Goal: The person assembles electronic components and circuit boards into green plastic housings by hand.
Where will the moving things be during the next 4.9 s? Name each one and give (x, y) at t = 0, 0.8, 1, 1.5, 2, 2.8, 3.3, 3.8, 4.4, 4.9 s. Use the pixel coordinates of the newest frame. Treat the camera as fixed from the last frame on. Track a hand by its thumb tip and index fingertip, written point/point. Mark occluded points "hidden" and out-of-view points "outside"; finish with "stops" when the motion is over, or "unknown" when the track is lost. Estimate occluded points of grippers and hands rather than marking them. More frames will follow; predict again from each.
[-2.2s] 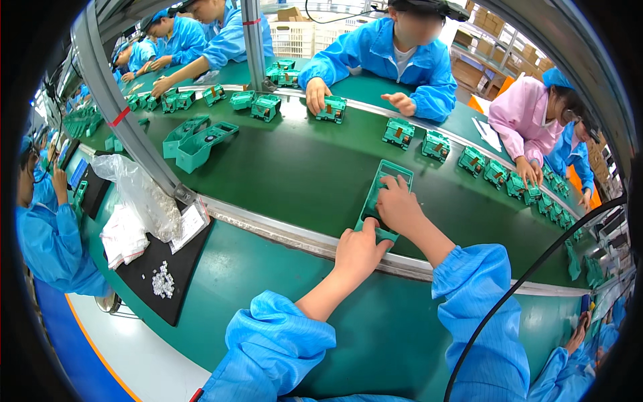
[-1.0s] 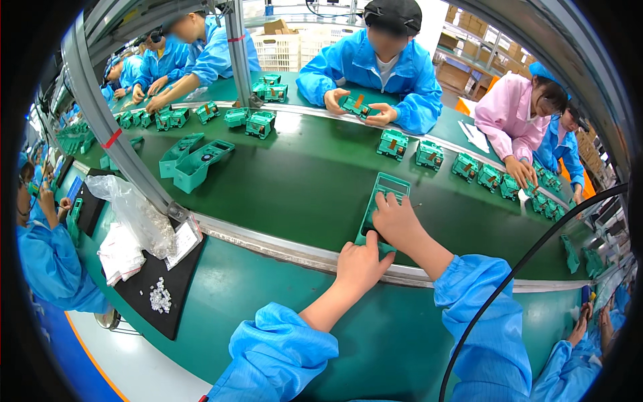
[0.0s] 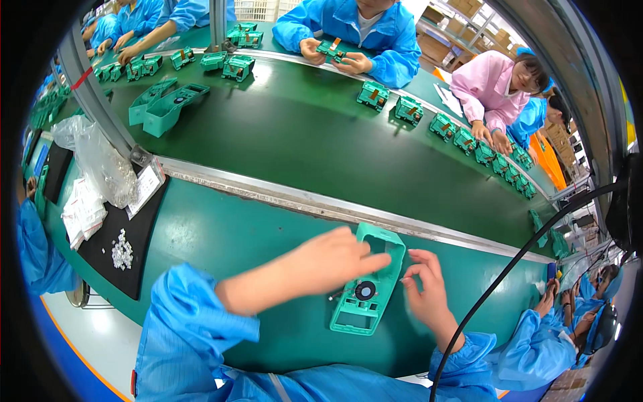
green plastic housing with black fan: (368, 281) (383, 274) (382, 274) (379, 269) (381, 266) (539, 285) stops
left hand: (354, 272)/(377, 263) (356, 336)/(353, 335) (356, 336)/(352, 334) (355, 333)/(352, 332) (353, 328)/(357, 323) (324, 256)/(336, 244) (307, 241)/(324, 246) (313, 245)/(321, 246) (312, 245)/(317, 242) (319, 255)/(324, 252)
right hand: (402, 280)/(406, 278) (381, 272)/(387, 269) (380, 271)/(385, 268) (383, 264)/(384, 258) (418, 277)/(408, 271) (338, 276)/(337, 254) (314, 257)/(314, 253) (321, 250)/(321, 247) (321, 248)/(325, 247) (327, 244)/(327, 246)

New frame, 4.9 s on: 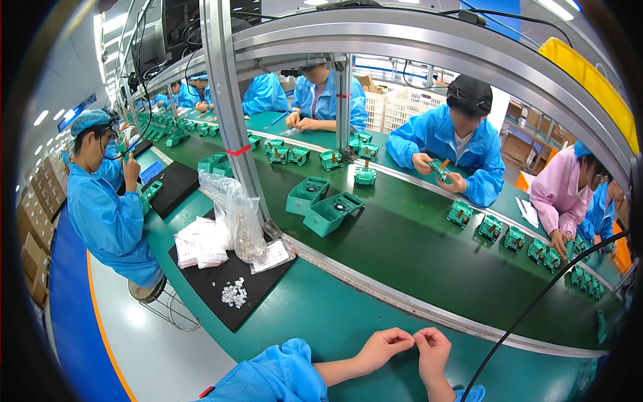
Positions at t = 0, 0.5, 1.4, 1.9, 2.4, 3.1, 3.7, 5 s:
green plastic housing with black fan: (333, 213) (333, 213) (426, 364) (420, 365) (420, 367) (530, 372) (549, 383) (549, 383)
green plastic housing with black fan: (306, 194) (306, 194) (306, 194) (306, 194) (306, 194) (306, 194) (356, 216) (421, 362)
left hand: (409, 343)/(412, 342) (377, 240)/(372, 227) (409, 350)/(426, 348) outside outside (400, 330)/(406, 318) (349, 233)/(347, 228) (385, 332)/(416, 332)
right hand: (417, 336)/(417, 337) (431, 332)/(430, 335) (448, 359)/(451, 357) (436, 366)/(439, 366) (441, 361)/(443, 360) (528, 396)/(534, 389) (524, 357)/(534, 346) (403, 360)/(406, 355)

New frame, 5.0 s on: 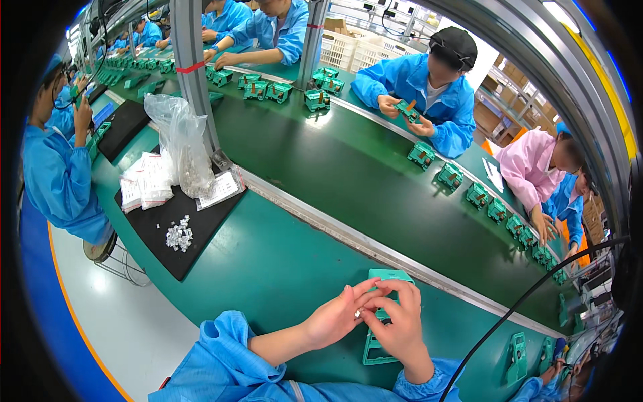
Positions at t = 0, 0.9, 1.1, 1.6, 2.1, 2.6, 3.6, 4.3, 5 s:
green plastic housing with black fan: (387, 316) (387, 316) (386, 315) (386, 315) (387, 315) (387, 315) (402, 312) (522, 334) hidden
left hand: (347, 280)/(379, 281) (373, 337)/(379, 329) (368, 373)/(382, 363) (362, 368)/(370, 360) (363, 367)/(374, 356) (364, 367)/(370, 359) (366, 349)/(373, 342) (358, 301)/(362, 286) (349, 287)/(356, 272)
right hand: (366, 313)/(370, 307) (399, 314)/(404, 312) (401, 308)/(405, 308) (395, 309)/(400, 309) (395, 307)/(399, 306) (396, 308)/(400, 308) (445, 313)/(436, 307) (487, 325)/(504, 316) (353, 293)/(357, 289)

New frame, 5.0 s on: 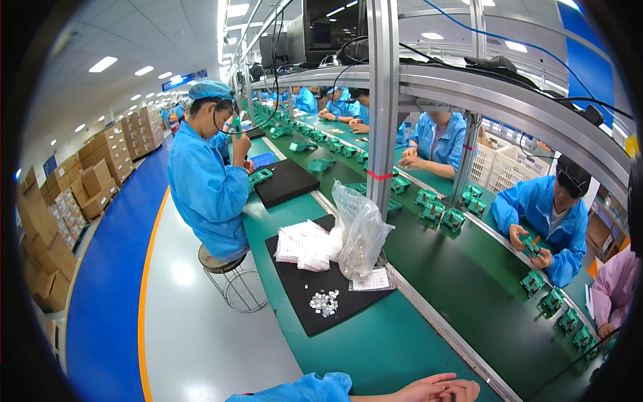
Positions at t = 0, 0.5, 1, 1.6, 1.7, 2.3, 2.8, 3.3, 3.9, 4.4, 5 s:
green plastic housing with black fan: (392, 206) (392, 206) (392, 206) (392, 206) (400, 213) (504, 342) outside outside outside stops
left hand: (445, 387)/(454, 378) (444, 392)/(445, 393) (441, 397)/(442, 396) (393, 226)/(388, 210) (387, 226)/(380, 212) (450, 334)/(458, 334) outside outside outside outside outside
right hand: (446, 392)/(451, 390) (451, 393)/(455, 390) (449, 396)/(452, 394) (444, 387)/(447, 387) (444, 388)/(446, 387) outside outside outside outside outside outside

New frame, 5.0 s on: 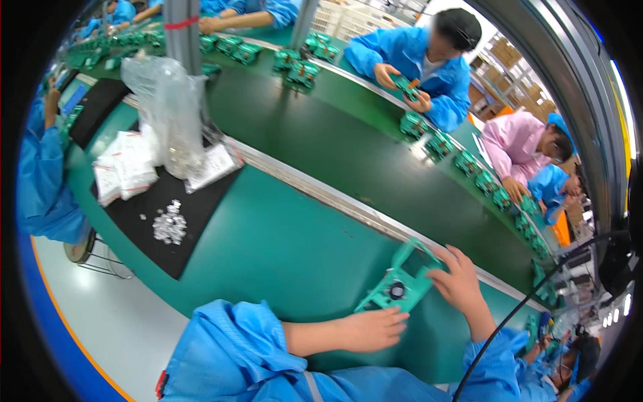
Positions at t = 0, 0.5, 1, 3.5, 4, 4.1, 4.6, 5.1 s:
green plastic housing with black fan: (401, 282) hidden hidden (521, 326) stops
left hand: (382, 342)/(393, 336) (351, 262)/(357, 252) (150, 217)/(145, 203) unknown

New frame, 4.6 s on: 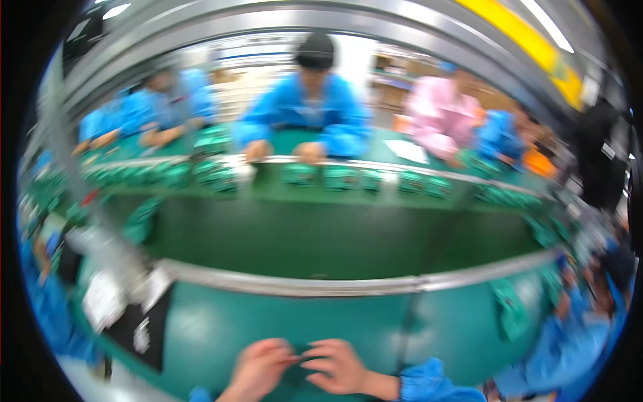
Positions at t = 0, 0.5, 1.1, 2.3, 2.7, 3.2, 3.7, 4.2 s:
green plastic housing with black fan: (142, 221) (142, 221) (142, 221) (154, 224) (276, 271) (333, 351) (340, 347) (340, 346)
left hand: (276, 355)/(277, 349) (333, 345)/(338, 338) (331, 350)/(340, 352) (156, 233)/(153, 234) (227, 274)/(229, 270) (346, 373)/(357, 360) (351, 392)/(347, 390) (350, 389)/(347, 387)
right hand: (310, 374)/(307, 362) (337, 349)/(337, 346) (334, 358)/(338, 354) (328, 338)/(330, 339) (336, 351)/(341, 348) (368, 333)/(370, 331) (359, 334)/(363, 333) (365, 320)/(356, 316)

